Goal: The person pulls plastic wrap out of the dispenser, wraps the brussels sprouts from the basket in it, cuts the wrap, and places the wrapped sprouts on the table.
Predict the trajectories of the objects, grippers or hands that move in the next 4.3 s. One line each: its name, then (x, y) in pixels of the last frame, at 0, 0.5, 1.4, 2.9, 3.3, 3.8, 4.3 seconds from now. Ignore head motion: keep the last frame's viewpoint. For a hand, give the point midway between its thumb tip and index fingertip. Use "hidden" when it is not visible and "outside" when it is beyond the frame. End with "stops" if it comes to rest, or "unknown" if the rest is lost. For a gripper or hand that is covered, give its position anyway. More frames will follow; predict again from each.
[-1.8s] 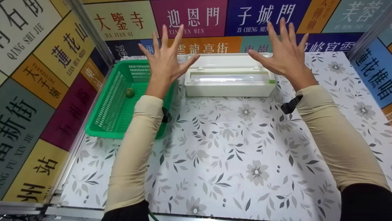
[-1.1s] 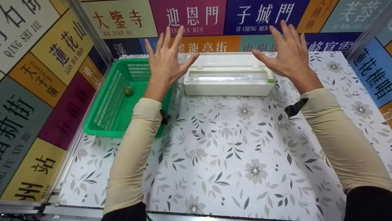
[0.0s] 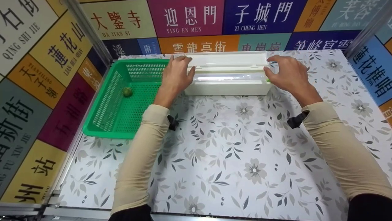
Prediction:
clear plastic wrap sheet: (228, 77) (228, 77) (227, 77) (227, 73) (228, 72) stops
left hand: (197, 61) (198, 73) (198, 75) (195, 67) (194, 65) (194, 62) (194, 60)
right hand: (269, 61) (267, 72) (264, 72) (267, 62) (267, 60) (269, 57) (270, 54)

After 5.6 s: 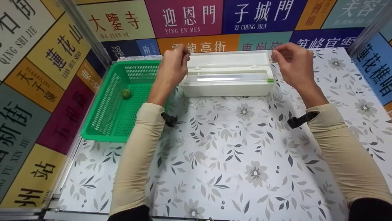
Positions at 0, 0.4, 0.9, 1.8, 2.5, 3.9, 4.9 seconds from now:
clear plastic wrap sheet: (230, 65) (230, 64) (231, 62) (232, 60) (232, 58) (231, 68) (229, 76)
left hand: (193, 52) (192, 51) (192, 47) (189, 42) (189, 38) (186, 57) (186, 65)
right hand: (276, 48) (278, 46) (280, 44) (286, 38) (290, 33) (295, 62) (294, 78)

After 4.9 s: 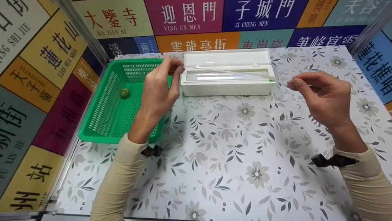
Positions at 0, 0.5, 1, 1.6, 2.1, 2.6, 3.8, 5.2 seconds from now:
clear plastic wrap sheet: (232, 76) (230, 94) (226, 104) (229, 110) stops
left hand: (187, 64) (186, 91) (191, 109) (192, 127) (189, 128) (191, 132) (138, 64) (131, 86)
right hand: (298, 78) (284, 109) (268, 124) (270, 130) (271, 135) stops

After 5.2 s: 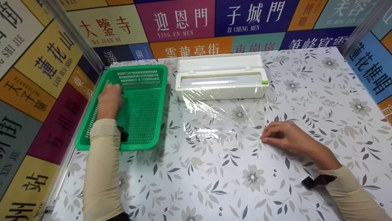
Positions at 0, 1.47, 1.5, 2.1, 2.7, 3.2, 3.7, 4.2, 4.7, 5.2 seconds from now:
green brussels sprout: hidden (121, 91) (121, 90) (129, 77) (152, 74) (183, 83) (207, 100) (221, 116) (224, 120) (225, 121)
left hand: (126, 93) (128, 91) (128, 91) (137, 75) (161, 72) (189, 81) (212, 98) (225, 114) (230, 120) (230, 119)

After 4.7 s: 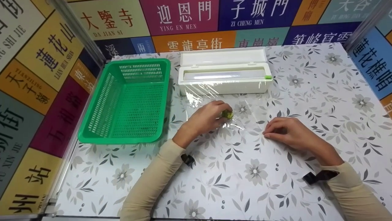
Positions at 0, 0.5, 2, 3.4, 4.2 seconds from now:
left hand: (233, 115) (233, 113) (208, 121) (207, 107) (229, 108)
right hand: (268, 133) (268, 133) (269, 111) (264, 106) (265, 105)

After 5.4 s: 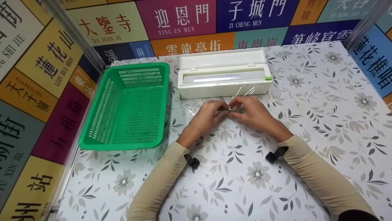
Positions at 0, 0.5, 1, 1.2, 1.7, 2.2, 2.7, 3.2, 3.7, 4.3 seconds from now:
green brussels sprout: (228, 109) (224, 106) (226, 103) stops
clear plastic wrap sheet: (230, 104) (230, 104) (229, 102) (230, 102) (232, 102) (233, 103) (233, 103) (219, 104) stops
left hand: (232, 109) (230, 105) (229, 101) (229, 98) (228, 97) (227, 96) (230, 97) (249, 92) (271, 79) (275, 77)
right hand: (233, 108) (231, 104) (233, 101) (233, 100) (241, 98) (261, 73) (265, 77) stops

